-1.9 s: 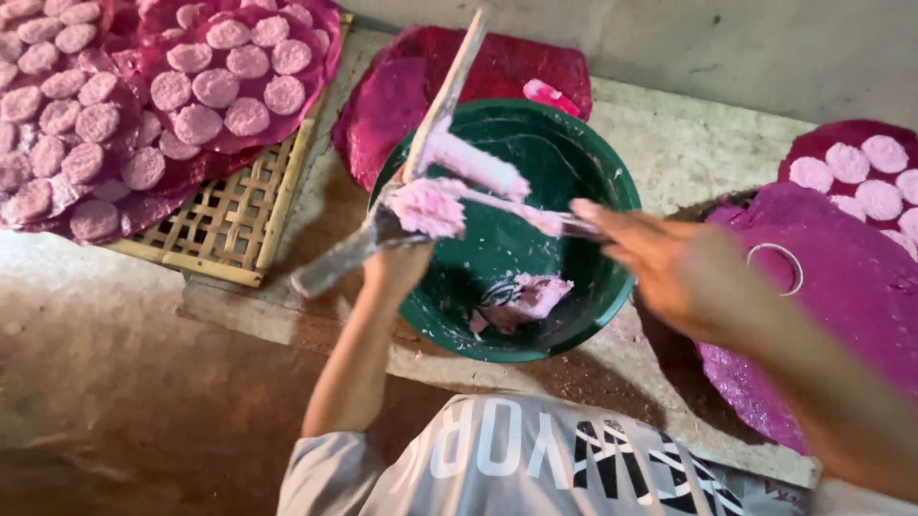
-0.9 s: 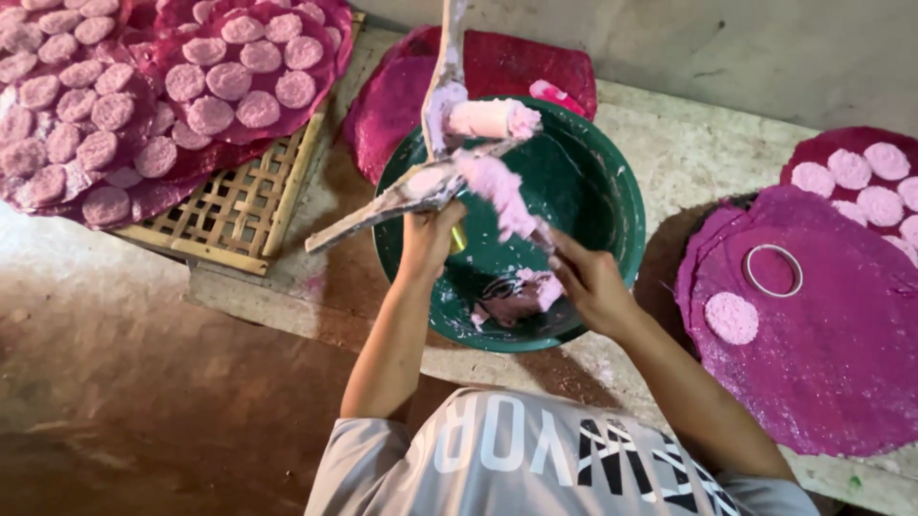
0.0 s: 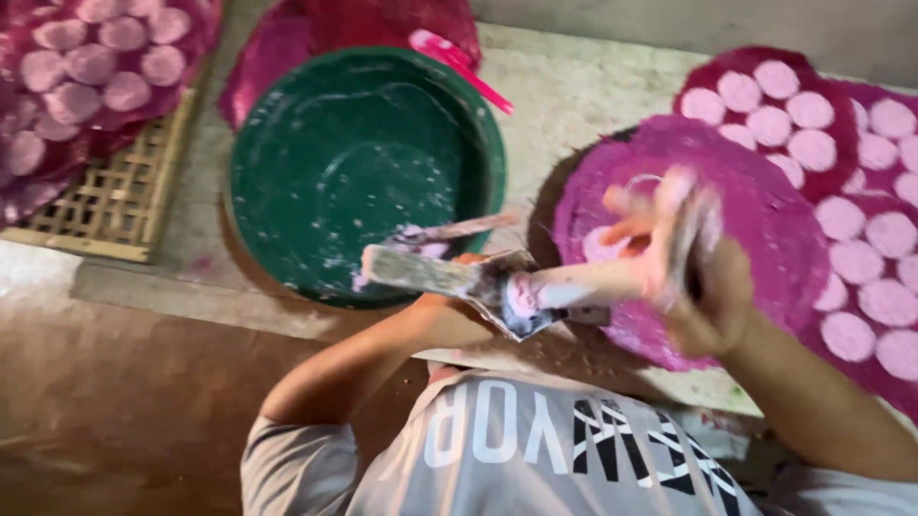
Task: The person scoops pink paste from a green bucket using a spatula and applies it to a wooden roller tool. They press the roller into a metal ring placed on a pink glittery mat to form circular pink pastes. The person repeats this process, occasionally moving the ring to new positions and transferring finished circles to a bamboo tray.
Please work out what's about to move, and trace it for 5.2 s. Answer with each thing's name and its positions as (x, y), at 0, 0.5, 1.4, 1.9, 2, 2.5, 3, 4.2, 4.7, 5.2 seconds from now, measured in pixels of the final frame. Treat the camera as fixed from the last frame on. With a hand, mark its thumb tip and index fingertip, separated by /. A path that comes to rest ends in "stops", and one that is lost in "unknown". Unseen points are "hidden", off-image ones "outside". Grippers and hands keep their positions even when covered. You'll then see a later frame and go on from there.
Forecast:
wooden plunger with crossbar handle: (663, 261) (701, 285) (847, 269) (822, 263) (772, 252) (722, 230) (671, 213) (670, 205) (648, 199) (817, 200)
metal press barrel with brass tube: (505, 290) (606, 288) (751, 232) (732, 230) (698, 236) (661, 256) (628, 234) (638, 229) (616, 213) (738, 193)
metal ring: (645, 193) (645, 193) (645, 193) (620, 212) (633, 197) (615, 221) stops
round pink glittery mat: (696, 244) (696, 244) (653, 205) stops
left hand: (510, 322)/(521, 281) (624, 313)/(638, 296) (561, 251)/(521, 208) (599, 265)/(604, 222) (626, 240)/(612, 173) (607, 163)/(643, 138) (562, 134)/(578, 137) (581, 131)/(601, 132) (572, 112)/(594, 113) (592, 273)/(620, 202)
right hand: (659, 287)/(692, 189) (725, 343)/(726, 252) (770, 347)/(726, 296) (770, 346)/(712, 290) (770, 328)/(693, 306) (776, 275)/(715, 311) (716, 243)/(681, 281) (706, 228)/(691, 284) (680, 231)/(669, 270) (826, 255)/(737, 219)

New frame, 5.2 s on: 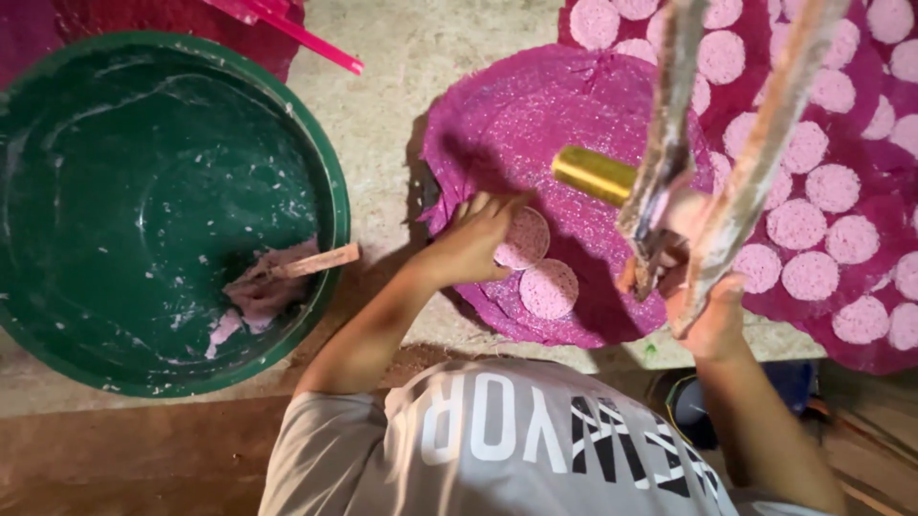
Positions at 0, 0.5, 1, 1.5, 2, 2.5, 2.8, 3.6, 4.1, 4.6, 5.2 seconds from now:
wooden plunger with crossbar handle: (739, 201) (721, 194) (561, 141) (559, 137) (554, 152) (553, 136) (583, 142) (822, 256) outside outside outside
metal press barrel with brass tube: (648, 193) (650, 193) (529, 173) (534, 166) (531, 179) (530, 156) (547, 150) (767, 264) (548, 489) (235, 441) (21, 413)
long narrow spatula: (308, 265) (308, 265) (308, 265) (308, 265) (308, 265) (308, 265) (308, 265) (308, 265) (308, 265) (308, 265) (292, 304)
metal ring: (519, 238) (525, 173) (520, 187) (520, 187) (520, 187) (520, 187) (520, 187) (588, 135) (588, 145) stops
left hand: (507, 278)/(526, 190) (542, 197)/(535, 123) (411, 52)/(449, 71) (434, 60)/(460, 81) (428, 65)/(459, 88) (427, 55)/(457, 76) (490, 113)/(489, 92) (658, 234)/(690, 110) outside/(577, 468) (268, 458)/(275, 430) (63, 384)/(42, 349)
right hand: (749, 282)/(652, 218) (744, 265)/(658, 235) (610, 160)/(620, 223) (605, 153)/(614, 189) (598, 162)/(606, 215) (587, 150)/(606, 193) (630, 186)/(601, 192) (763, 340)/(724, 316) outside/(660, 455) outside/(388, 496) (287, 301)/(252, 282)

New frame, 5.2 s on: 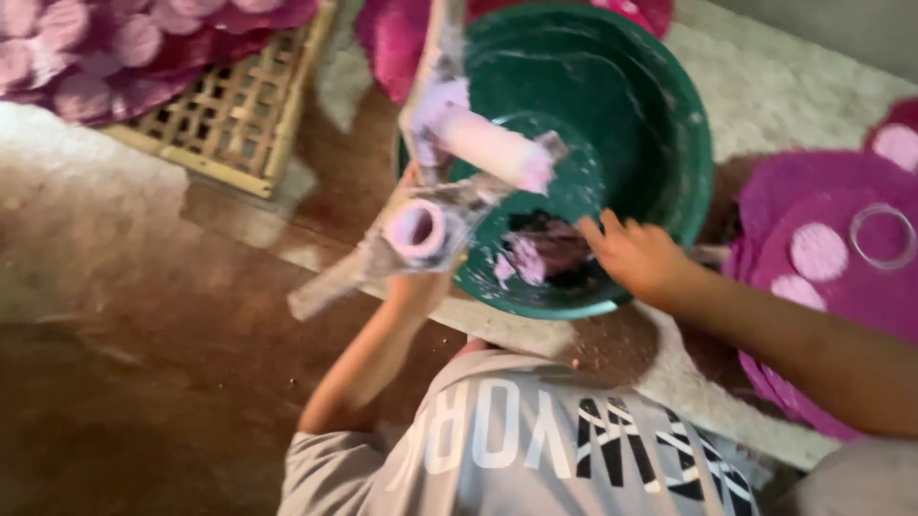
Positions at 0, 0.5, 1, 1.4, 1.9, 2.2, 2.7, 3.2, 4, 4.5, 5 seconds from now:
wooden plunger with crossbar handle: (445, 107) (485, 144) (487, 92) (602, 197) (609, 163) (516, 92) (524, 38) (615, 127) (572, 130) (526, 64) (476, 46)
metal press barrel with brass tube: (419, 232) (467, 265) (459, 209) (513, 243) (518, 226) (465, 195) (506, 177) (524, 210) (499, 204) (477, 170) (442, 137)
long narrow spatula: (602, 251) (586, 264) (638, 268) (706, 284) (720, 280) (623, 216) (590, 208) (690, 220) (688, 268) (578, 247) (614, 273)
left hand: (462, 226)/(455, 192) (464, 215)/(446, 174) (492, 188)/(456, 124) (542, 273)/(549, 207) (548, 245)/(548, 180) (505, 184)/(479, 130) (517, 172)/(507, 123) (539, 208)/(535, 128) (530, 215)/(509, 149) (519, 184)/(492, 117) (478, 154)/(465, 124)
right hand: (606, 246)/(585, 218) (612, 277)/(593, 265) (696, 298)/(672, 275) (610, 266)/(590, 229) (609, 270)/(606, 243) (672, 272)/(657, 201) (615, 253)/(611, 213) (647, 243)/(624, 219) (685, 282)/(651, 225) (613, 286)/(606, 252) (633, 293)/(621, 257)

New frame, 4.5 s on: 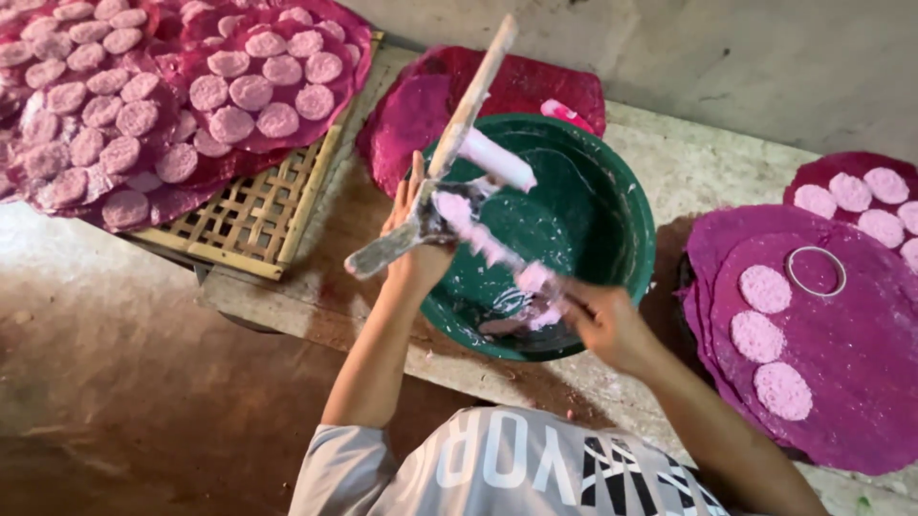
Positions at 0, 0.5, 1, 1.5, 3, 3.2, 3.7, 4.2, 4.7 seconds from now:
wooden plunger with crossbar handle: (462, 132) (427, 124) (822, 317) (889, 432) outside outside outside (825, 334) (853, 298)
metal press barrel with brass tube: (433, 215) (407, 194) (610, 336) (727, 394) (870, 343) (877, 353) (865, 352) (751, 335) (789, 312)
long narrow spatula: (528, 275) (569, 300) (566, 205) stops
metal ring: (816, 271) (816, 271) (816, 271) (816, 271) (708, 280) (707, 282) (712, 283) (746, 289) (746, 289)
left hand: (469, 224)/(440, 173) (437, 206)/(424, 183) (635, 376)/(651, 339) (733, 437)/(758, 409) (685, 331)/(705, 310) (695, 320)/(713, 301) (699, 322)/(712, 297) (724, 206)/(783, 227) (748, 220)/(781, 199)
right hand: (559, 304)/(549, 275) (585, 314)/(571, 284) (832, 332)/(784, 233) (859, 460)/outside (872, 449)/(822, 397) (871, 460)/(827, 408) (860, 456)/(825, 405) (878, 399)/(783, 413) (899, 349)/(827, 372)

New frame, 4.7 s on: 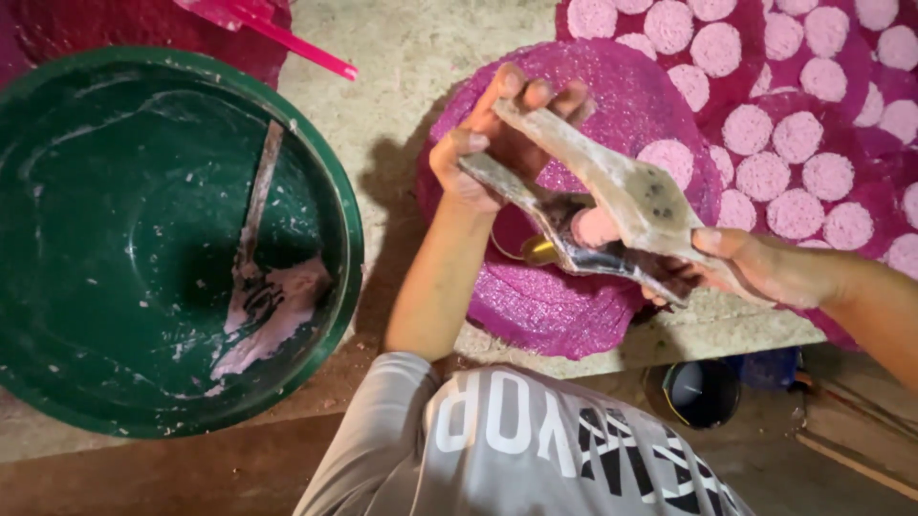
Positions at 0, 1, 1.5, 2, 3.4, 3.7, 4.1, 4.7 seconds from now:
wooden plunger with crossbar handle: (631, 198) (584, 176) (569, 191) (563, 175) (594, 185) (544, 126) (551, 127) (537, 129)
metal press barrel with brass tube: (571, 236) (547, 201) (539, 224) (531, 201) (554, 210) (510, 157) (524, 156) (515, 158)
left hand: (477, 149)/(507, 104) (452, 80)/(482, 83) (457, 104)/(480, 98) (446, 80)/(477, 81) (440, 55)/(525, 52) (383, 42)/(420, 58) (418, 59)/(441, 70) (410, 50)/(435, 64)
right hand: (692, 231)/(640, 260) (631, 212)/(616, 237) (621, 214)/(611, 272) (611, 208)/(593, 231) (635, 203)/(609, 250) (590, 142)/(596, 198) (595, 138)/(615, 189) (583, 141)/(597, 192)

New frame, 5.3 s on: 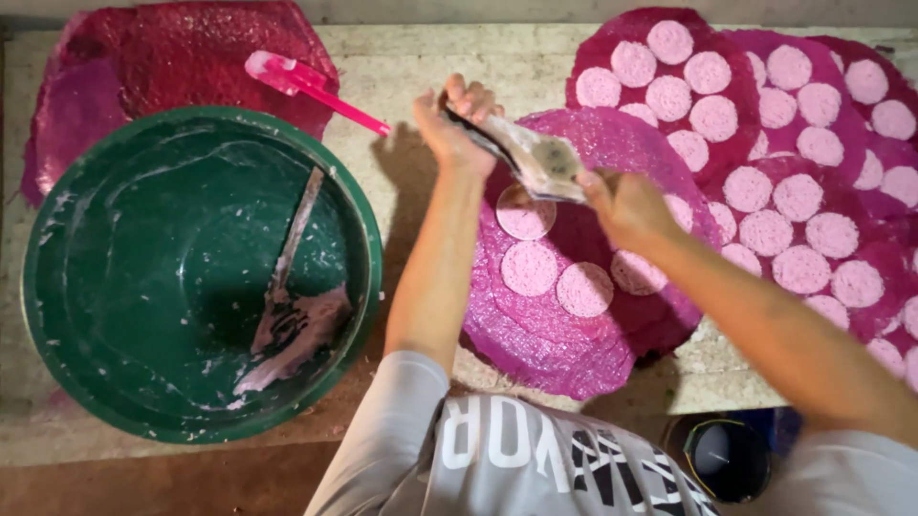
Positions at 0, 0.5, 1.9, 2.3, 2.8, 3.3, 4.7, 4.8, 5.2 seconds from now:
wooden plunger with crossbar handle: (545, 158) (685, 172) outside outside (152, 453) (275, 359) (190, 311) (173, 312) (50, 341)
metal press barrel with brass tube: (524, 175) (639, 185) outside outside (179, 455) (190, 440) (202, 432) (193, 436) (95, 461)
long narrow spatula: (296, 234) (296, 234) (296, 234) (296, 234) (296, 234) (296, 234) (374, 318) (374, 329) (288, 353)
metal ring: (526, 211) (532, 209) (605, 220) stops
left hand: (432, 88)/(457, 100) (508, 239)/(538, 161) outside (201, 504)/outside (216, 503)/(235, 457) (219, 481)/(242, 437) (196, 383)/(169, 355) (192, 386)/(159, 354) (117, 401)/(88, 363)
right hand: (586, 174)/(587, 194) (712, 254)/(648, 240) outside outside (223, 469)/(173, 426) outside (366, 347)/(366, 329) (370, 358)/(359, 335) (277, 385)/(287, 378)

